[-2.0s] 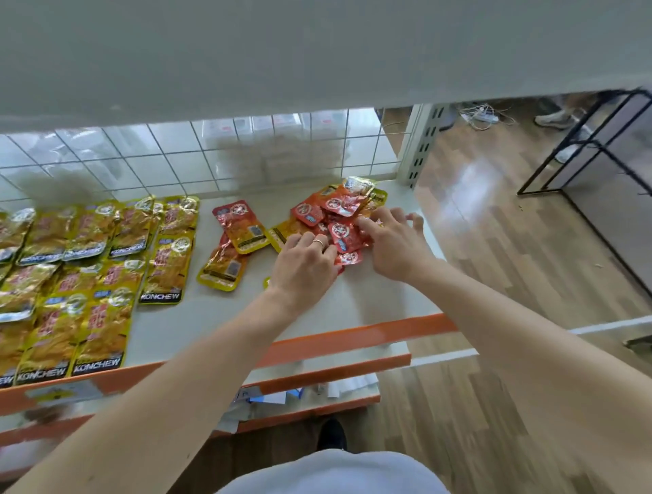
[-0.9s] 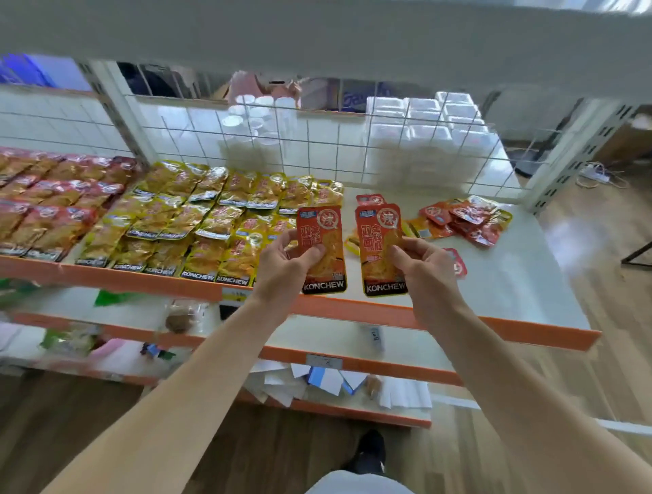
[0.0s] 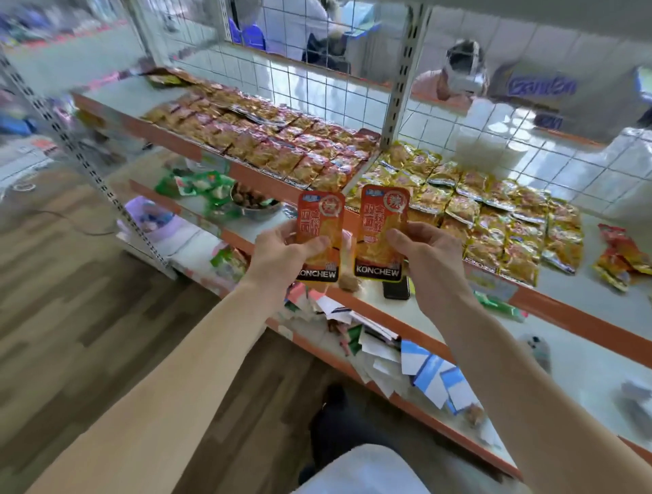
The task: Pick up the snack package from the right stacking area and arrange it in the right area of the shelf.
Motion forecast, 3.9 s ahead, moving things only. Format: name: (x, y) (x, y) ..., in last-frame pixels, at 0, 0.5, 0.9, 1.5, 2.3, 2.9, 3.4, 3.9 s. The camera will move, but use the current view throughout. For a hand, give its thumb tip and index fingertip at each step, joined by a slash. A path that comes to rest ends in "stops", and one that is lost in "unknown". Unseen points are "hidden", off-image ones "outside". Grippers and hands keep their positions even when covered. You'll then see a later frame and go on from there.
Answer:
red KONCHEW snack packet: (319, 236) (246, 181) (202, 141) (173, 120) (127, 95) (157, 83) (193, 84) (201, 85)
red KONCHEW snack packet: (382, 232) (295, 183) (252, 137) (214, 118) (162, 98) (184, 92) (208, 87) (215, 94)
left hand: (330, 239)/(325, 226) (248, 174)/(248, 171) (202, 141)/(204, 133) (176, 121)/(174, 114) (124, 98)/(126, 91) (151, 81)/(153, 69) (188, 83)/(193, 78) (191, 96)/(202, 94)
right hand: (385, 229)/(388, 226) (301, 177)/(301, 177) (254, 135)/(257, 132) (215, 117)/(218, 111) (159, 100)/(159, 92) (181, 86)/(195, 81) (207, 84)/(216, 73) (204, 99)/(216, 93)

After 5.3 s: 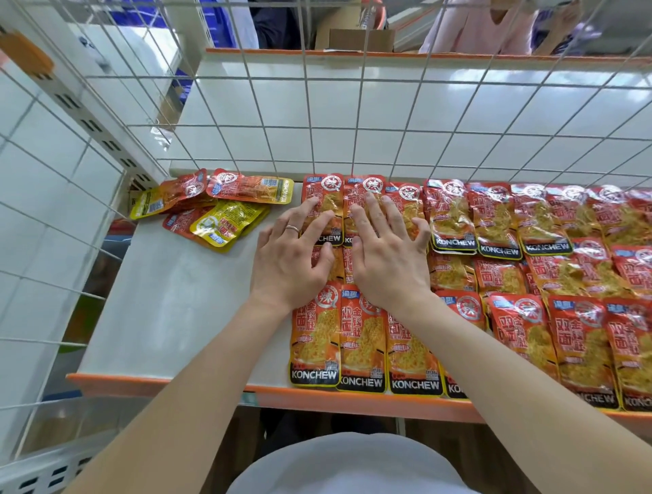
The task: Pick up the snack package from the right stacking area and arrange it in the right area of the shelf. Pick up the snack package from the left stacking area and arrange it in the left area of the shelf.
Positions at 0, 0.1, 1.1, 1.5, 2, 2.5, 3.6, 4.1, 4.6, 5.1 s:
yellow KONCHEW snack packet: (226, 222) (226, 222) (220, 245) (202, 284) (199, 286) (241, 296) outside outside outside outside
red KONCHEW snack packet: (250, 186) (250, 186) (246, 205) (242, 222) (276, 236) (355, 253) outside outside outside outside
left hand: (327, 244)/(327, 212) (328, 244)/(327, 211) (207, 273)/(208, 278) (208, 309)/(179, 283) (208, 296)/(196, 295) (265, 310)/(241, 296) outside outside outside outside
right hand: (358, 238)/(358, 204) (357, 239)/(358, 204) (262, 241)/(239, 202) (228, 250)/(230, 201) (250, 248)/(241, 236) (362, 258)/(348, 258) outside outside outside outside

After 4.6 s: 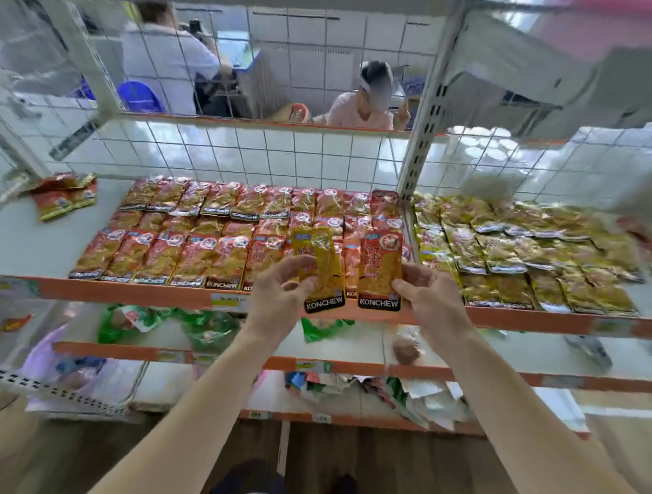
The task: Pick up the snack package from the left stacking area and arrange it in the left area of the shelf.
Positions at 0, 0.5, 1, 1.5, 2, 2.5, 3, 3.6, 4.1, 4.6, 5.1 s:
yellow KONCHEW snack packet: (318, 269) (311, 239) (319, 203) (328, 203) (430, 236) (586, 278) (615, 252) (631, 236) outside outside outside
red KONCHEW snack packet: (380, 270) (367, 246) (355, 214) (355, 204) stops
left hand: (316, 276)/(318, 258) (306, 250)/(313, 240) (316, 217)/(322, 210) (323, 215)/(330, 208) (414, 244)/(428, 236) (555, 284)/(571, 278) (592, 260)/(601, 253) (612, 247)/(617, 237) outside/(647, 237) (647, 301)/(639, 283) outside/(637, 249)
right hand: (391, 282)/(388, 270) (380, 245)/(385, 228) (354, 219)/(358, 209) (358, 212)/(351, 194) (466, 249)/(457, 222) (609, 304)/(600, 273) (636, 281)/(627, 255) (638, 258)/(632, 232) outside/(649, 225) outside/(643, 235) outside/(646, 251)

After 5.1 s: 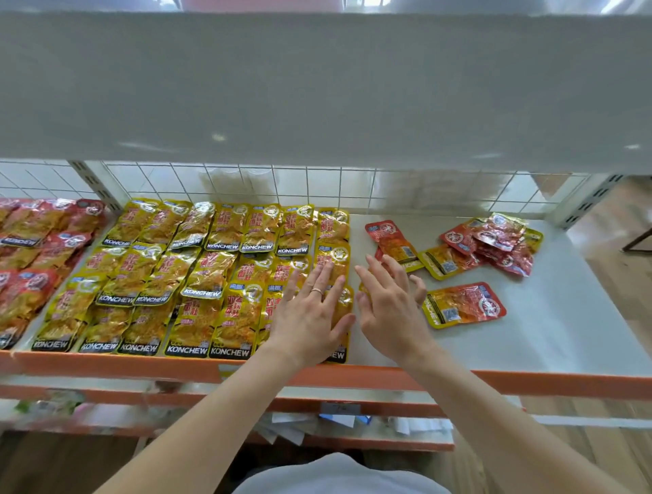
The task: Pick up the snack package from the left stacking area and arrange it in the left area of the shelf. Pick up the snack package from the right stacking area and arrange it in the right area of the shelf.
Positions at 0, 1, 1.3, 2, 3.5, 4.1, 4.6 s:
red KONCHEW snack packet: (464, 305) (464, 305) (464, 305) (464, 305) (474, 292) (443, 266) (427, 287)
red KONCHEW snack packet: hidden hidden hidden hidden (513, 299) (507, 272) (512, 282)
left hand: (355, 309)/(343, 268) (348, 309)/(336, 275) (344, 309)/(332, 273) (445, 313)/(425, 274) (491, 295)/(450, 289) (441, 283)/(436, 282) (426, 291)/(429, 278)
right hand: (361, 295)/(355, 269) (359, 300)/(366, 273) (359, 301)/(370, 269) (487, 292)/(493, 255) (544, 320)/(510, 280) (538, 296)/(521, 280) (520, 282)/(513, 273)

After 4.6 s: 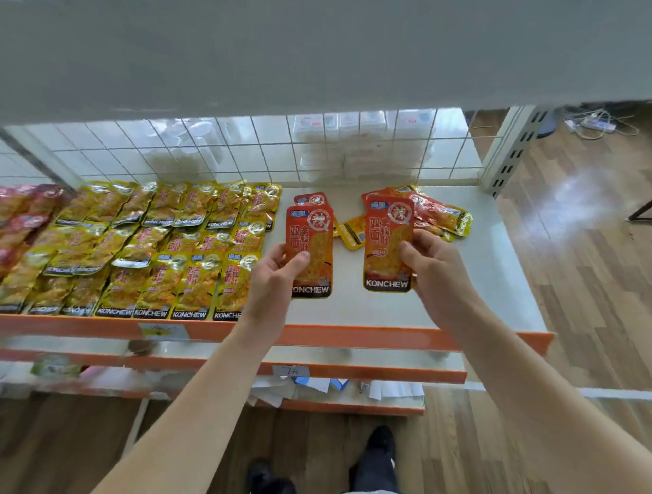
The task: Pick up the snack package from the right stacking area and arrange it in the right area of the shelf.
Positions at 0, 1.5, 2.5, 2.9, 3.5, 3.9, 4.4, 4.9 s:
red KONCHEW snack packet: (309, 251) outside outside outside outside outside outside outside
red KONCHEW snack packet: (388, 243) outside outside outside outside outside outside outside
left hand: (306, 254)/(311, 241) outside outside outside outside outside outside outside
right hand: (397, 243)/(388, 234) outside outside outside outside outside outside outside

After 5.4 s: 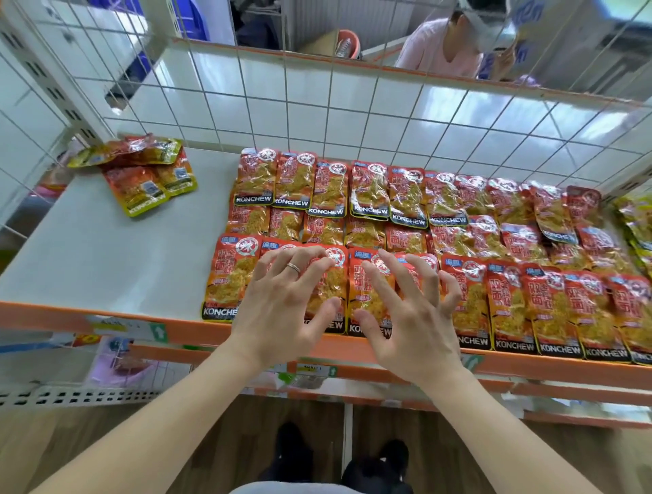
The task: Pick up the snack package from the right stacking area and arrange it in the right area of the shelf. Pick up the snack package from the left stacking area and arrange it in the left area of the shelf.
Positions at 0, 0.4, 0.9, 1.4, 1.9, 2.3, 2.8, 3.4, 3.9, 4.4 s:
red KONCHEW snack packet: (135, 189) (135, 189) (135, 189) (135, 189) (135, 189) (135, 189) (135, 189) (119, 211) (113, 236) (93, 237)
red KONCHEW snack packet: (176, 174) (176, 174) (176, 174) (176, 174) (176, 174) (176, 174) (176, 174) (165, 172) (157, 216) (188, 197)
left hand: (337, 298)/(330, 264) (337, 304)/(326, 262) (335, 306)/(323, 266) (329, 293)/(313, 267) (270, 314)/(232, 279) (197, 293)/(166, 257) (162, 240)/(136, 206) (124, 250)/(125, 253) (117, 241)/(93, 229) (38, 223)/(71, 242)
right hand: (358, 309)/(368, 268) (358, 303)/(368, 267) (360, 306)/(369, 269) (376, 310)/(369, 277) (365, 321)/(343, 242) (271, 274)/(263, 206) (166, 225)/(166, 180) (135, 212)/(149, 178) (129, 235)/(160, 213) (178, 202)/(166, 193)

